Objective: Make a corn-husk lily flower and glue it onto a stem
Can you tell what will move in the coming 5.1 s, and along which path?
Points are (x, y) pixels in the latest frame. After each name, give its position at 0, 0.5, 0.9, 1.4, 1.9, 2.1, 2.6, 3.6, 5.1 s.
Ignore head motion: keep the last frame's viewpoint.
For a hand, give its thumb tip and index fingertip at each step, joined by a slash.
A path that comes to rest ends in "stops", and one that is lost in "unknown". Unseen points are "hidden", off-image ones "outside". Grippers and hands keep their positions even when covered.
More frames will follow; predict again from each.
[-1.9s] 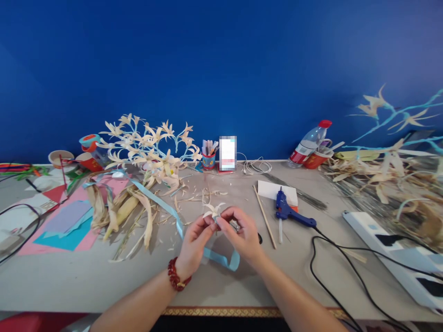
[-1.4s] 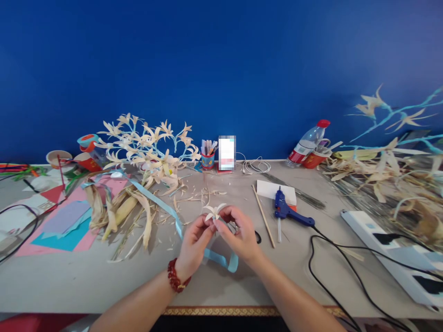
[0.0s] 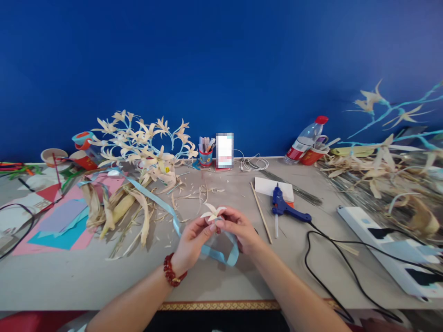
small corn-husk lily flower: (213, 213) (213, 214) (212, 214) (209, 215) (209, 216) stops
left hand: (215, 225)/(218, 226) (215, 226)/(216, 227) (215, 226)/(216, 228) (208, 222)/(205, 214) (210, 223)/(207, 217) (209, 223)/(207, 216) (212, 223)/(210, 219) (211, 223)/(206, 222) (209, 223)/(207, 222)

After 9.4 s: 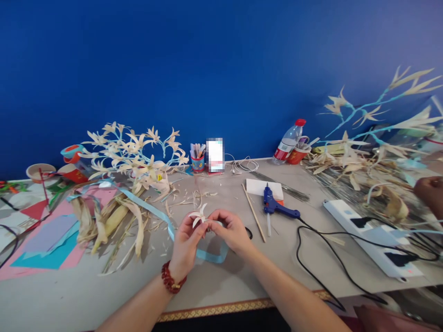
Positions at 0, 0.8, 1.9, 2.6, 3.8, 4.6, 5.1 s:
left hand: (204, 222)/(202, 221) (203, 222)/(201, 222) (204, 226)/(202, 226) (204, 228)/(202, 229) (205, 225)/(203, 224) (204, 228)/(202, 231) (203, 222)/(201, 222)
right hand: (207, 223)/(209, 226) (208, 225)/(210, 228) (208, 230)/(212, 230) (208, 233)/(211, 233) (208, 230)/(212, 232) (208, 233)/(212, 234) (207, 226)/(209, 232)

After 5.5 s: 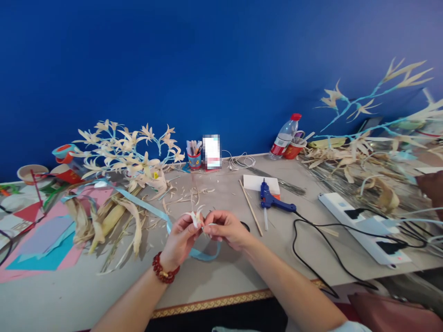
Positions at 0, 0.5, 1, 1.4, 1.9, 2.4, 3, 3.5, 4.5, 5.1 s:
small corn-husk lily flower: (197, 219) (196, 213) (196, 216) (197, 209) (197, 214) (194, 214) (194, 213) (195, 212) (195, 212) (193, 217)

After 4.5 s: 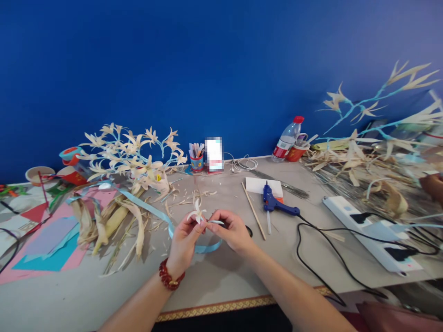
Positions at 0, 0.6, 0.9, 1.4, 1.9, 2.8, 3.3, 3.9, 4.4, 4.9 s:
left hand: (204, 222)/(201, 223) (204, 225)/(204, 226) (206, 224)/(204, 223) (203, 226)/(204, 227) (205, 224)/(203, 225) (205, 225)/(205, 230) (204, 227)/(205, 231) (204, 222)/(203, 225) stops

